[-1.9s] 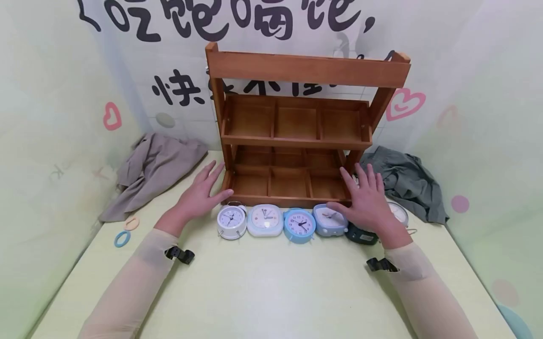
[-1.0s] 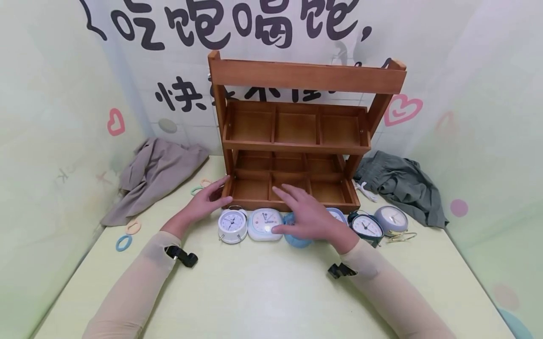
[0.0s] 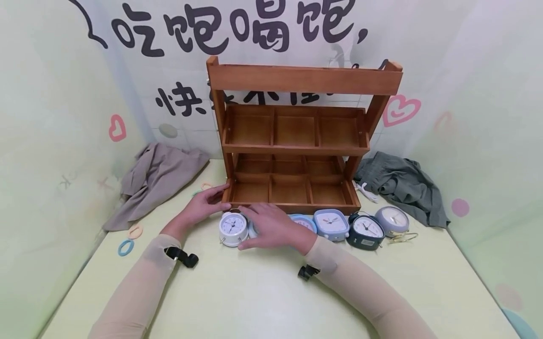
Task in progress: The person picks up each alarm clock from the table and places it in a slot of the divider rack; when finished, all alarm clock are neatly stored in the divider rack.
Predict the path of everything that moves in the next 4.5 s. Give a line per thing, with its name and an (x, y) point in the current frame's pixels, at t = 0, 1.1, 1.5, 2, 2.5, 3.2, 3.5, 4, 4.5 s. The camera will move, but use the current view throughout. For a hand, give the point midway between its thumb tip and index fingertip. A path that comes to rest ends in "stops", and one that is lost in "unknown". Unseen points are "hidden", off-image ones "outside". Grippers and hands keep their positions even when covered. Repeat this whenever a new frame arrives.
white twin-bell alarm clock: (233, 228) (232, 229) (233, 231) (238, 215) (248, 185) stops
right hand: (238, 228) (231, 231) (231, 233) (238, 218) (248, 187) (249, 189) (250, 190) (256, 196) (262, 229)

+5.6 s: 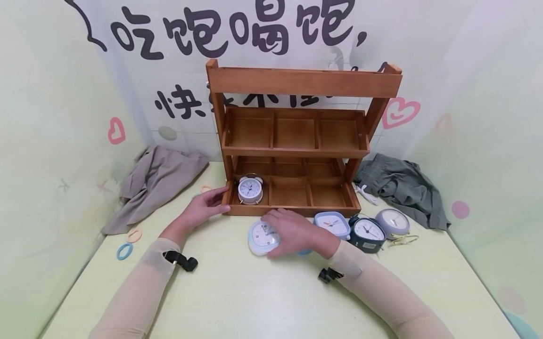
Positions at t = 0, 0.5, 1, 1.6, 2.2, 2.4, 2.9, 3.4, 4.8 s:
white rounded-square alarm clock: (264, 237) (276, 201) (287, 189) (287, 192) stops
bright blue round alarm clock: (304, 249) (304, 249) (304, 249) (304, 249) (304, 249) (304, 249) (304, 249) (301, 238) (309, 219)
right hand: (265, 238) (277, 202) (288, 190) (288, 193) (289, 195) (289, 194) (292, 217) (295, 237) (306, 218)

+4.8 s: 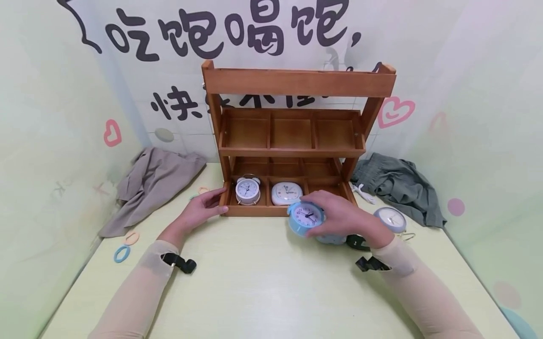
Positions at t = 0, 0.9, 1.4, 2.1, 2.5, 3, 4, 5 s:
bright blue round alarm clock: (306, 218) (325, 187) (322, 190) stops
periwinkle square alarm clock: (332, 237) (332, 237) (332, 237) (332, 237) (332, 237) (330, 228) (307, 216) (247, 129)
right hand: (304, 218) (322, 186) (322, 190) (328, 188) (333, 210) (329, 228) (305, 216) (245, 128)

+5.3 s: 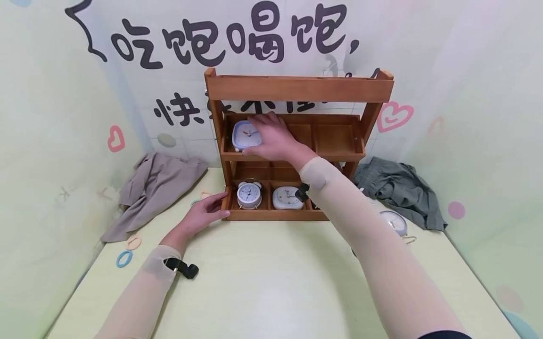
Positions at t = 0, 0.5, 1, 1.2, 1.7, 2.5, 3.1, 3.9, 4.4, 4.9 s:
dark green triangular alarm clock: (360, 244) (360, 244) (360, 244) (360, 244) (363, 241) (363, 242) (344, 211) (292, 130) (289, 133) (291, 135)
right hand: (245, 134) (250, 139) (304, 183) (325, 203) (354, 235) (362, 241) (340, 211) (290, 128) (286, 133) (290, 137)

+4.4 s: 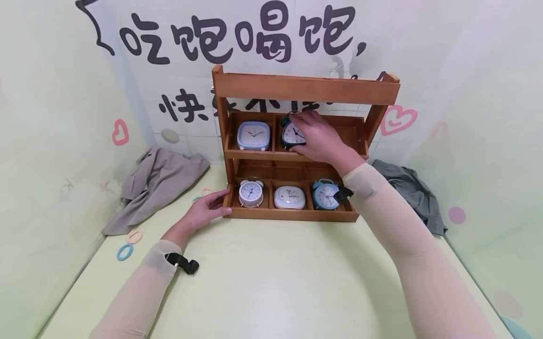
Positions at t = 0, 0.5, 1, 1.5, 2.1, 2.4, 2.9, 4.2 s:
gray round alarm clock: (396, 225) (396, 225) (396, 225) (396, 225) (391, 229) (392, 229) (380, 203) (341, 132)
right hand: (291, 132) (295, 137) (349, 168) (383, 209) (388, 224) (389, 224) (377, 201) (337, 127)

